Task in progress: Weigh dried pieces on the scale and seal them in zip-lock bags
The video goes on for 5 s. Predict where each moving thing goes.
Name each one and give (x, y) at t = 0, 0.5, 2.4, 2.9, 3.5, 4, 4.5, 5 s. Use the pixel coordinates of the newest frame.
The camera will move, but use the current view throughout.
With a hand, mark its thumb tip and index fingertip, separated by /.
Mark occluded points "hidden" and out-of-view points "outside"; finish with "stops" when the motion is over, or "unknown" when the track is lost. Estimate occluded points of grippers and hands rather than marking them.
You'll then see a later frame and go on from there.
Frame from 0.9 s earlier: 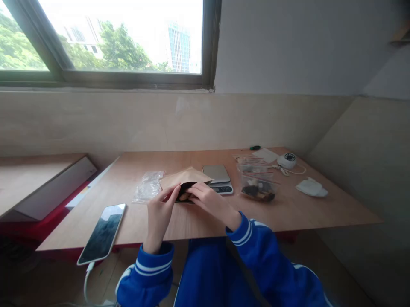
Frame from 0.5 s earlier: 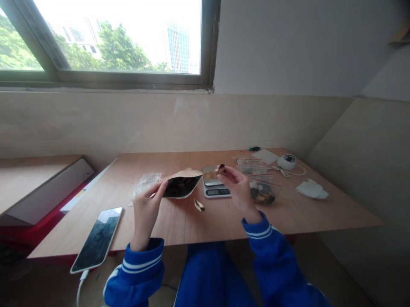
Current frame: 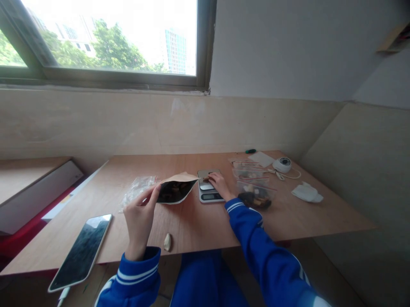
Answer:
left hand: (159, 190)/(159, 186) (157, 189)/(158, 185) (172, 209)/(175, 201) (179, 213)/(181, 204) (173, 200)/(174, 192) (170, 190)/(170, 184) (172, 194)/(173, 189) (172, 194)/(173, 189)

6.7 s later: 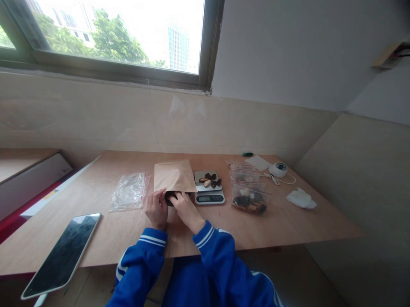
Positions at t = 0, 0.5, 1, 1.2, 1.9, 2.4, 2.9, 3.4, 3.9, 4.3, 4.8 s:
right hand: (174, 201)/(165, 198) (206, 179)/(200, 176) (202, 174)/(197, 167) (201, 178)/(194, 172) (204, 191)/(195, 183) (169, 198)/(165, 192) (168, 194)/(165, 189) (192, 204)/(183, 199) (212, 189)/(206, 188) (192, 206)/(183, 203) (166, 193)/(164, 193)

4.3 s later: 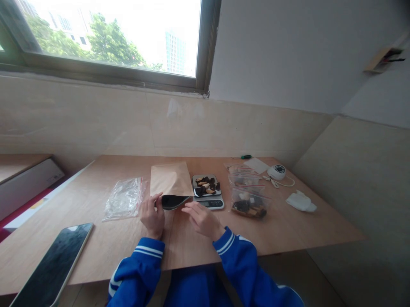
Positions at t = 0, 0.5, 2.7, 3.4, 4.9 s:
round tan dried slice: hidden hidden hidden (188, 212) (217, 190)
left hand: (160, 199)/(161, 194) (160, 199)/(161, 194) (159, 199)/(161, 194) (163, 198)/(164, 194) (147, 199)/(142, 197)
right hand: (191, 214)/(181, 210) (164, 200)/(161, 199) unknown

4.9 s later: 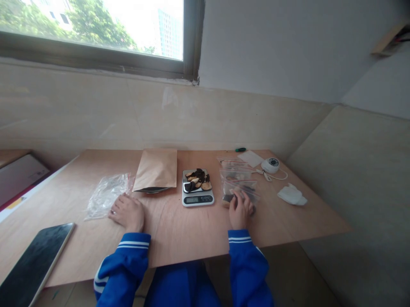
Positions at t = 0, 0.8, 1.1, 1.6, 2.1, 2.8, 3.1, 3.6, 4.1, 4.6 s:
clear zip-lock bag: (109, 194) (186, 188) (177, 190) (210, 203) (217, 219) (191, 211) (185, 205) (180, 202) (180, 203) (178, 210)
clear zip-lock bag: (108, 198) (185, 189) (176, 188) (153, 195) (105, 205) (105, 222) stops
left hand: (133, 197)/(128, 195) (178, 219)/(180, 211) (185, 215)/(183, 204) (158, 207)/(156, 208) (159, 206)/(150, 199) (177, 212)/(178, 211) (172, 209)/(170, 209) stops
right hand: (235, 198)/(233, 191) (184, 211)/(182, 204) (190, 212)/(188, 211) (216, 195)/(220, 201) (219, 210)/(227, 218) (203, 200)/(199, 210) (207, 185)/(207, 180) (201, 183)/(201, 177) (201, 180)/(202, 181) (173, 196)/(175, 197)

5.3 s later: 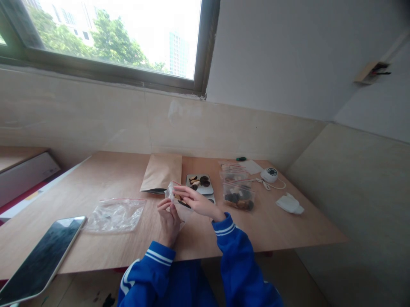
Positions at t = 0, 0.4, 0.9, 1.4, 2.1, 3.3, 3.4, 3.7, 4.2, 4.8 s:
bunch of dark dried pieces: (200, 182) (200, 182) (200, 182) (196, 182) (193, 179) (176, 208) stops
left hand: (173, 206)/(171, 205) (171, 206)/(169, 206) (171, 206)/(168, 207) (169, 206)/(167, 207) (169, 205)/(168, 205) (166, 203)/(163, 199) stops
right hand: (180, 198)/(172, 188) (179, 198)/(170, 190) (182, 187)/(182, 184) (185, 185)/(187, 178) (193, 172)/(189, 182) (202, 179)/(202, 180) (201, 177)/(200, 179) (181, 181)/(180, 178) (208, 194)/(204, 192) (183, 202)/(189, 189)

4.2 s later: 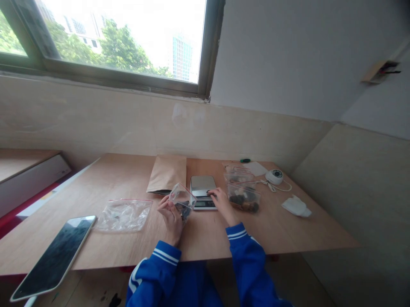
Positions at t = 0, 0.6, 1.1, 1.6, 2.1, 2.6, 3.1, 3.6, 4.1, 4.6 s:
clear zip-lock bag: (181, 203) (181, 204) (188, 205) (197, 212) (202, 214) (200, 215) (204, 215) stops
bunch of dark dried pieces: (183, 210) (183, 210) (191, 211) (199, 217) (205, 217) (202, 218) (206, 219) stops
left hand: (172, 204)/(170, 201) (170, 204)/(168, 203) (172, 204)/(169, 198) (178, 202)/(179, 202) (187, 203)/(188, 204) (185, 200)/(184, 203) (189, 202)/(186, 203) (186, 202)/(185, 203) (189, 204)/(188, 204) (191, 204)/(188, 204)
right hand: (213, 195)/(208, 193) (189, 202)/(194, 190) (202, 202)/(200, 196) (217, 204)/(207, 200) (220, 212)/(213, 210) (219, 205)/(211, 202) (224, 206)/(221, 204) (227, 207)/(222, 205) (228, 207)/(223, 206) (224, 207)/(222, 206)

